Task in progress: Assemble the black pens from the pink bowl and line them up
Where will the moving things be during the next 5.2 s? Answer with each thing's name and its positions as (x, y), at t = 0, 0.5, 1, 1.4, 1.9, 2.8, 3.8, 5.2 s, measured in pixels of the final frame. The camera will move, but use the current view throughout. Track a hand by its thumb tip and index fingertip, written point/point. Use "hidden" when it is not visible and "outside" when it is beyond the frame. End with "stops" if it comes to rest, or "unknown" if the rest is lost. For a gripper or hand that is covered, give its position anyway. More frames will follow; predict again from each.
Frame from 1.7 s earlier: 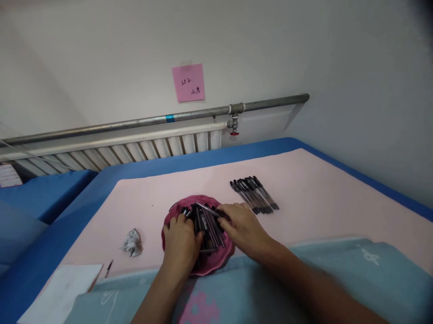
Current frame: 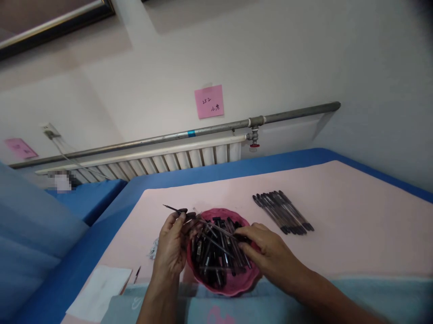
black pen with clear barrel: (227, 232) (226, 234) (226, 234) (225, 228) (208, 226) (210, 226) (216, 228) (217, 228)
black ink refill: (183, 213) (185, 213) (187, 213) (215, 219) (202, 217) (206, 216) (203, 220) (204, 222)
left hand: (187, 214)/(185, 213) (189, 214)/(186, 213) (191, 214)/(188, 214) (223, 228)/(225, 224) (207, 218)/(207, 212) (214, 221)/(216, 216) (217, 224)/(215, 219) (220, 225)/(218, 222)
right hand: (244, 242)/(233, 239) (244, 242)/(232, 239) (243, 242)/(232, 239) (242, 242)/(234, 236) (252, 233)/(246, 232) (243, 220)/(239, 225) (238, 231)/(235, 229) (240, 240)/(232, 228)

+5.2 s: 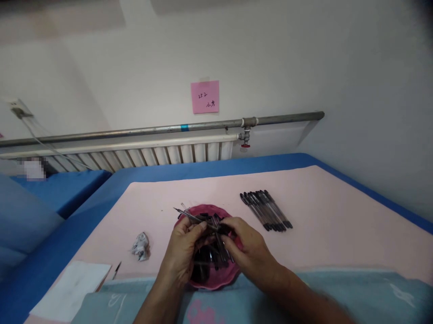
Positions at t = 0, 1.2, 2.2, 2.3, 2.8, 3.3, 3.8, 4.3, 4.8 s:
black pen with clear barrel: (204, 223) (216, 226) (226, 223) (225, 224) (225, 223) (227, 222) (226, 223) (224, 221) (210, 230)
left hand: (207, 220)/(206, 217) (207, 226)/(210, 219) (176, 228)/(182, 228) (176, 227)/(182, 226) (192, 216)/(193, 209) (194, 224)/(198, 218) (188, 218)/(189, 215) (194, 218)/(192, 215) (188, 209)/(186, 202)
right hand: (225, 235)/(218, 224) (225, 236)/(216, 224) (228, 230)/(229, 228) (229, 230)/(228, 228) (228, 229)/(229, 227) (230, 227)/(230, 225) (229, 229)/(229, 226) (228, 231)/(226, 227) (224, 246)/(216, 242)

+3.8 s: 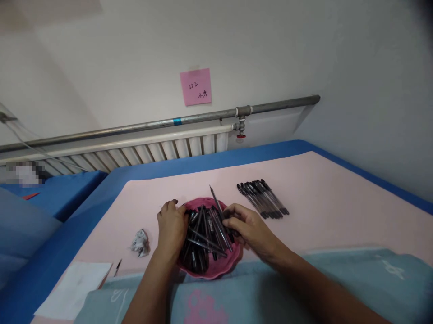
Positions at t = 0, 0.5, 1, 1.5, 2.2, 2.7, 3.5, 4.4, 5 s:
black pen with clear barrel: (222, 214) (220, 213) (206, 222) (204, 223) (206, 224) (210, 224) (220, 216) (216, 219) (215, 220)
black pen grip section: hidden hidden (182, 200) (187, 206) (193, 213) (201, 213) (214, 197) (208, 200) (206, 201)
left hand: (186, 212)/(187, 210) (191, 212)/(189, 209) (183, 203)/(181, 197) (188, 206)/(185, 202) (193, 209)/(190, 208) (203, 215)/(201, 212) (171, 217)/(176, 215) (183, 221)/(184, 218) (192, 212)/(193, 209)
right hand: (225, 220)/(225, 217) (224, 222)/(223, 218) (220, 237)/(212, 234) (220, 237)/(211, 236) (218, 236)/(211, 236) (220, 235)/(213, 233) (221, 222)/(217, 219) (220, 225)/(217, 223) (220, 227)/(217, 224)

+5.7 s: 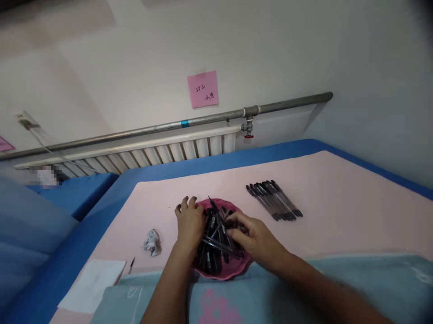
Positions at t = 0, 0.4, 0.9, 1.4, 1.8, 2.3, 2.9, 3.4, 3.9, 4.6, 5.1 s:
black pen grip section: (213, 205) (213, 208) (213, 208) (211, 210) (210, 215) (207, 219) (204, 213) (203, 217) (203, 217) (203, 215) (206, 214)
left hand: (203, 212)/(204, 208) (205, 212)/(206, 207) (203, 212)/(206, 207) (197, 205)/(195, 200) (200, 210)/(201, 206) (201, 217)/(204, 212) (197, 208)/(196, 203) (201, 209)/(199, 214) (203, 213)/(199, 215) (201, 212)/(200, 210) (206, 216)/(209, 212)

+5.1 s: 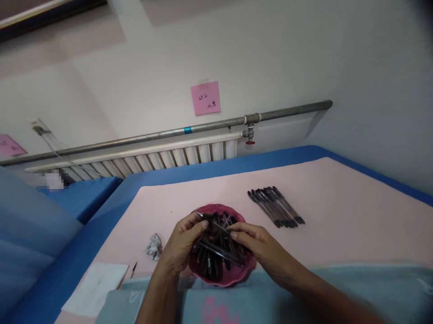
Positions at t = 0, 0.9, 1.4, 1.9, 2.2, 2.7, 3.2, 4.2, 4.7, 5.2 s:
black pen with clear barrel: (219, 228) (224, 223) (223, 225) (220, 229) (219, 232) (223, 232) (281, 198) (288, 205) stops
black pen grip section: (208, 219) (211, 216) (210, 223) (209, 228) hidden hidden hidden hidden hidden hidden
clear pen cap with black clip: hidden (189, 222) (193, 223) (197, 228) (200, 231) (208, 230) (271, 187) (276, 191) stops
clear pen barrel: hidden hidden hidden hidden hidden hidden hidden hidden (200, 211) (240, 218)
left hand: (208, 221)/(210, 217) (190, 227)/(191, 227) (193, 227)/(196, 227) (195, 229)/(198, 231) (197, 232)/(199, 233) (207, 233)/(209, 223) (203, 227)/(204, 215) (219, 233)/(216, 234) (201, 220)/(203, 222) (196, 230)/(201, 231)
right hand: (230, 232)/(222, 230) (234, 228)/(226, 225) (237, 229)/(227, 226) (238, 232)/(229, 231) (237, 234)/(228, 235) (239, 237)/(232, 237) (291, 203)/(288, 206) (241, 236)/(236, 230) (237, 230)/(233, 228) (236, 221)/(234, 228)

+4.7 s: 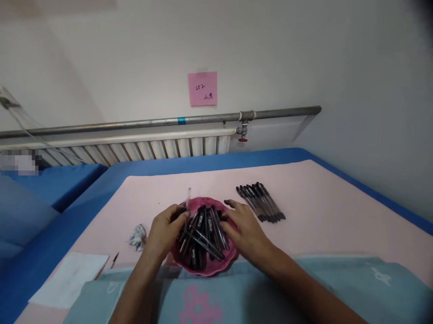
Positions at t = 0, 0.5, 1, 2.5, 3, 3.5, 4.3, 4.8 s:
clear pen barrel: (188, 202) (228, 211) (224, 214) (221, 219) (205, 228) (209, 230) (211, 233) (214, 226)
black ink refill: hidden hidden hidden hidden (196, 205) (183, 201) (185, 202) hidden
left hand: (189, 212)/(191, 214) (184, 221)/(188, 222) (193, 228)/(189, 226) (189, 226)/(189, 230) (192, 217)/(190, 218) (192, 209)/(187, 207) (194, 210)/(190, 208) (215, 229)/(218, 219)
right hand: (223, 222)/(220, 220) (224, 213)/(221, 220) (221, 218)/(218, 223) (218, 226)/(215, 230) (215, 233)/(213, 236) (213, 240)/(212, 244) (212, 240)/(211, 243) (216, 231)/(218, 236)

